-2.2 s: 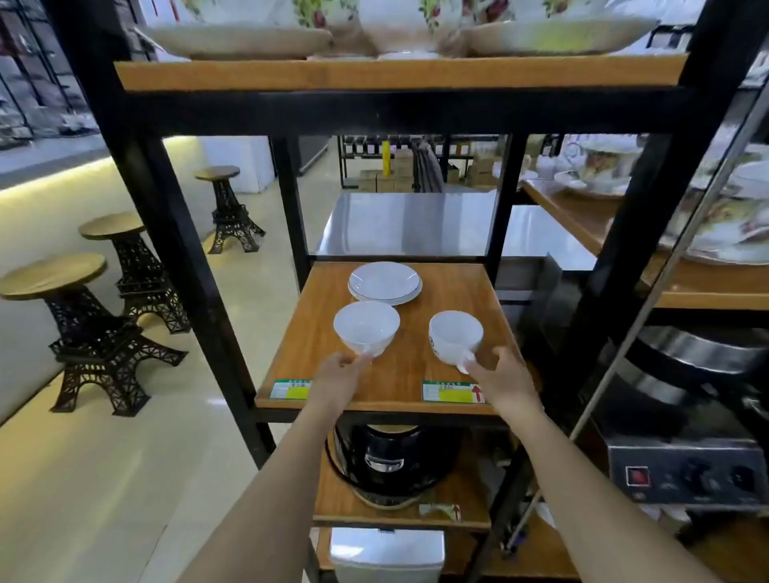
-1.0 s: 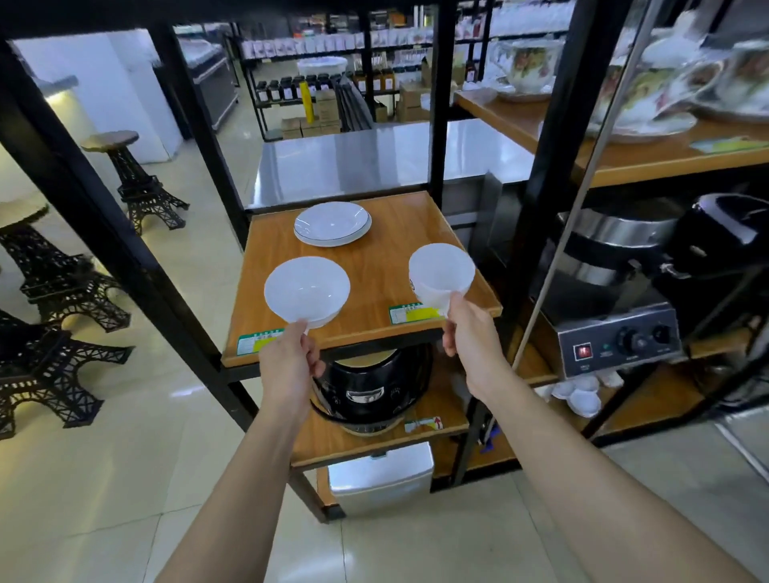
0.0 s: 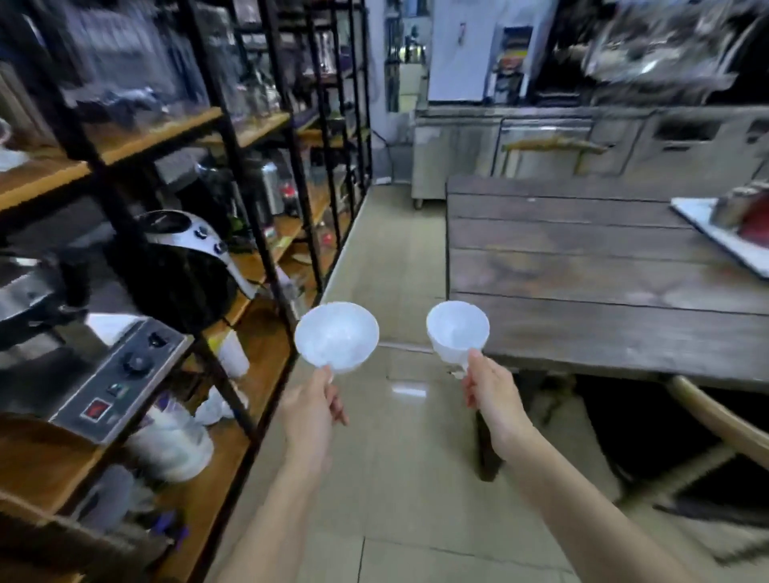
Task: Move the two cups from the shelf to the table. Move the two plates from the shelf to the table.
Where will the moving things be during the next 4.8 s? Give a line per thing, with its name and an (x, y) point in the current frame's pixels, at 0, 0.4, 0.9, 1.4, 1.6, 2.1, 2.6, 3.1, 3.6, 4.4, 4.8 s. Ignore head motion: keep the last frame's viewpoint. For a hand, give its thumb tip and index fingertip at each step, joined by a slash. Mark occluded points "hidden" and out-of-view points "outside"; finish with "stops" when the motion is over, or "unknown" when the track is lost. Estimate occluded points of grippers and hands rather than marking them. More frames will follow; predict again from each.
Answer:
wide white cup: (336, 337) (497, 287) (526, 265) (526, 254) (527, 258) (525, 264) stops
small white cup: (458, 331) (592, 310) (601, 273) (595, 264) (595, 267) stops
left hand: (328, 369)/(327, 393) (487, 304)/(489, 316) (522, 270)/(527, 274) (529, 271)/(538, 273) (529, 275)/(540, 280) (526, 273)/(518, 284) (530, 245)/(504, 243) (330, 322)/(288, 311) outside outside outside
right hand: (472, 353)/(469, 381) (605, 323)/(590, 334) (611, 284)/(608, 289) (601, 275)/(598, 277) (601, 279)/(593, 287) (615, 273)/(612, 290) (591, 245)/(593, 230) (366, 309)/(357, 263) outside outside outside

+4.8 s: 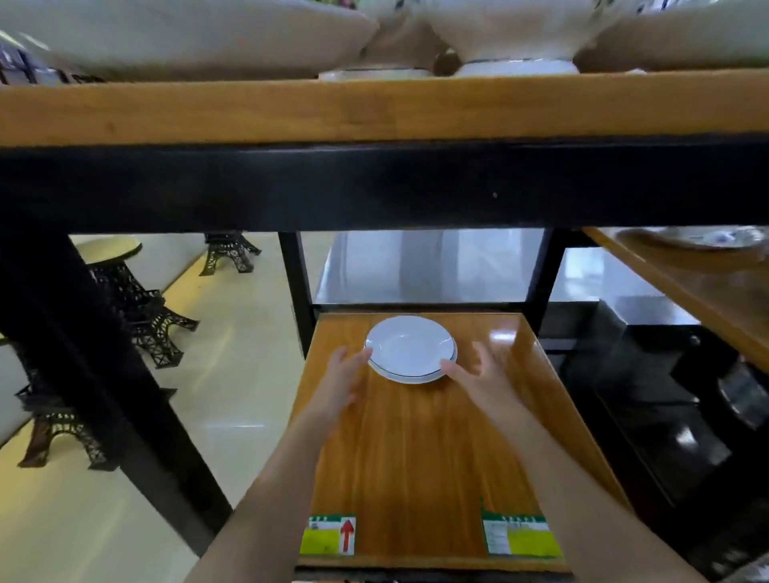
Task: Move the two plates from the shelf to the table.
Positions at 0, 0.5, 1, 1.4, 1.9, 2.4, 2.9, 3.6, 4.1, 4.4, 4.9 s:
dark-rimmed white saucer: (410, 345) (410, 345) (410, 364) (422, 392) (478, 564) outside hidden hidden hidden hidden hidden
plain white saucer: (411, 379) (411, 379) (408, 411) (421, 454) outside hidden hidden hidden hidden hidden hidden
left hand: (372, 347)/(350, 346) (363, 330)/(356, 342) (382, 377)/(368, 360) (390, 395)/(368, 367) (426, 565)/(390, 516) outside unknown
right hand: (436, 358)/(469, 337) (439, 336)/(447, 343) (442, 362)/(450, 354) (455, 388)/(467, 374) (534, 556)/(539, 531) outside unknown

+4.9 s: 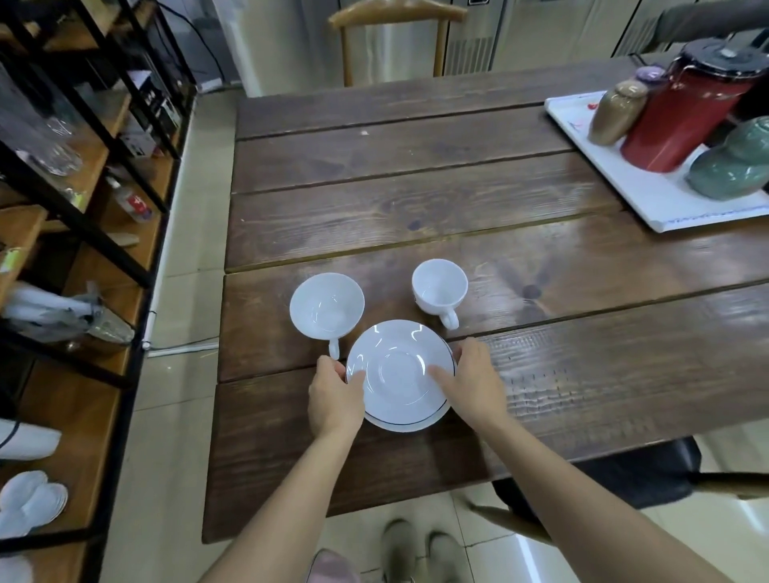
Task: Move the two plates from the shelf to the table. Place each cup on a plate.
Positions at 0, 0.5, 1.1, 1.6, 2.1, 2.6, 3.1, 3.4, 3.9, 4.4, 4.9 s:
small white cup: (440, 287) (440, 287) (440, 287) (440, 287) (440, 287) (440, 287) (463, 278) (532, 295) (550, 327) stops
dark-rimmed white saucer: (400, 371) (401, 369) (531, 336) (540, 341) (534, 351) stops
left hand: (359, 367)/(345, 373) (352, 363)/(341, 382) (485, 334)/(475, 341) (496, 343)/(489, 342) (480, 328)/(478, 343) (410, 260)/(407, 270) (439, 259)/(444, 266) (503, 274)/(506, 284) (523, 306)/(520, 312) (444, 247)/(447, 264) (296, 287)/(279, 295)
right hand: (431, 364)/(452, 360) (440, 355)/(458, 368) (568, 325)/(579, 333) (575, 330)/(586, 338) (583, 309)/(595, 317) (462, 257)/(457, 265) (475, 249)/(464, 271) (552, 259)/(540, 294) (571, 294)/(547, 318) (549, 260)/(549, 279) (348, 271)/(368, 279)

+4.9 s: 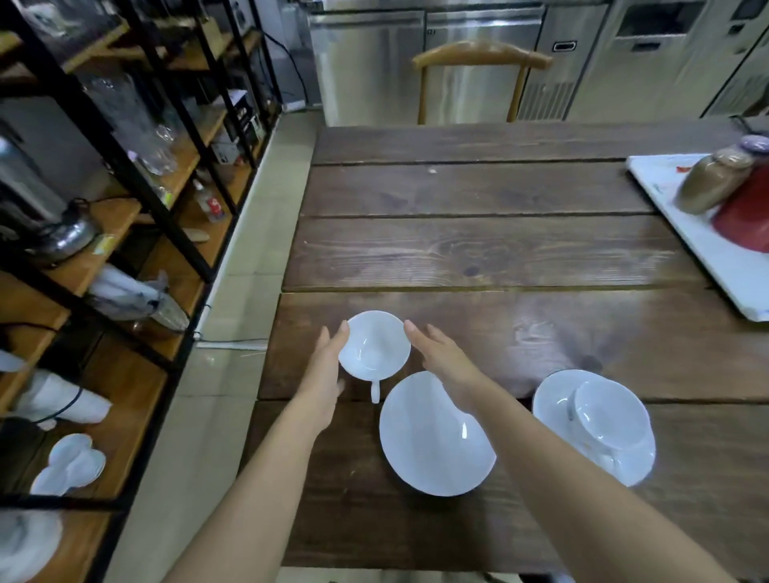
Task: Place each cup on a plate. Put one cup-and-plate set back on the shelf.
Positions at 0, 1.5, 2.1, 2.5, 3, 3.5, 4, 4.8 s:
wide white cup: (374, 346) (439, 420) (438, 420) (404, 422) outside hidden hidden hidden
plain white saucer: (435, 434) (435, 434) (435, 448) (409, 453) outside hidden hidden hidden
left hand: (346, 321)/(328, 324) (415, 391)/(409, 392) (413, 417)/(406, 418) (376, 427)/(357, 418) outside unknown
right hand: (400, 315)/(416, 321) (469, 386)/(460, 402) (464, 400)/(462, 423) (430, 395)/(445, 392) (171, 570)/(227, 517) unknown

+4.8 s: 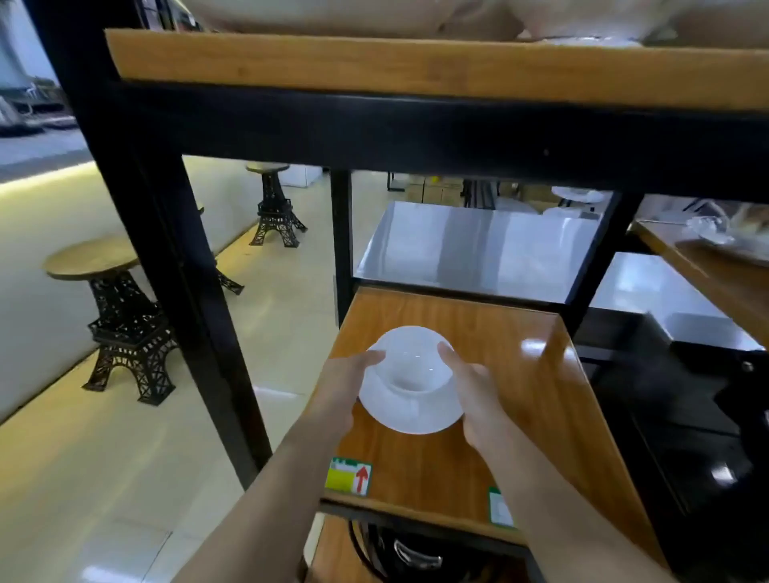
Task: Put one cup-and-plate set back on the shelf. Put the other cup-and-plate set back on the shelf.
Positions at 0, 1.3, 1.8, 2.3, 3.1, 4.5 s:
wide white cup: (411, 362) (395, 340) stops
plain white saucer: (412, 391) (398, 365) stops
left hand: (387, 353)/(380, 357) (414, 355)/(390, 324) outside/(552, 540) unknown
right hand: (439, 345)/(442, 360) (463, 380)/(502, 335) outside unknown

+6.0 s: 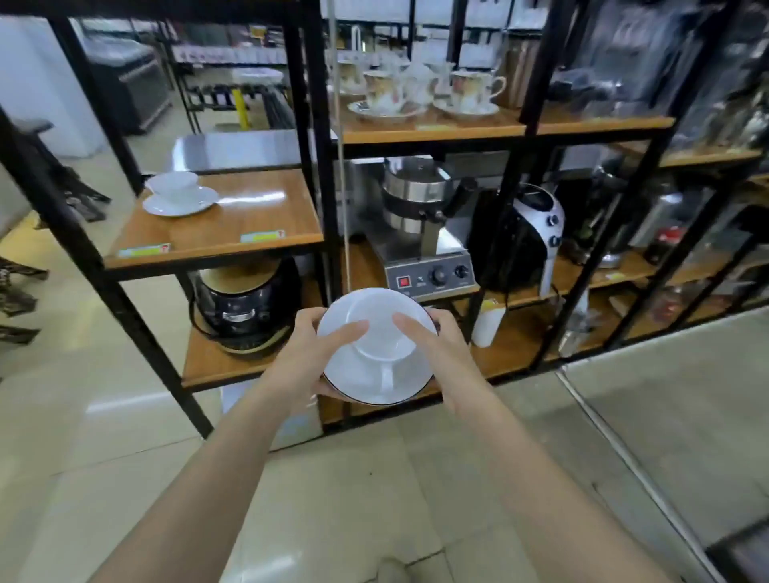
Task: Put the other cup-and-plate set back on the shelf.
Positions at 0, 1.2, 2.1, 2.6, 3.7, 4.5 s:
small white cup: (383, 332) (244, 185) (258, 178) stops
dark-rimmed white saucer: (377, 357) (240, 192) (254, 186) stops
left hand: (368, 321)/(341, 313) (235, 179)/(235, 193) (249, 172)/(245, 192) (249, 169)/(242, 192) (223, 141)/(220, 143) (132, 168)/(150, 183)
right hand: (397, 310)/(413, 305) (258, 175)/(273, 185) (269, 172)/(281, 186) (271, 160)/(289, 173) (272, 148)/(273, 154) (188, 156)/(188, 165)

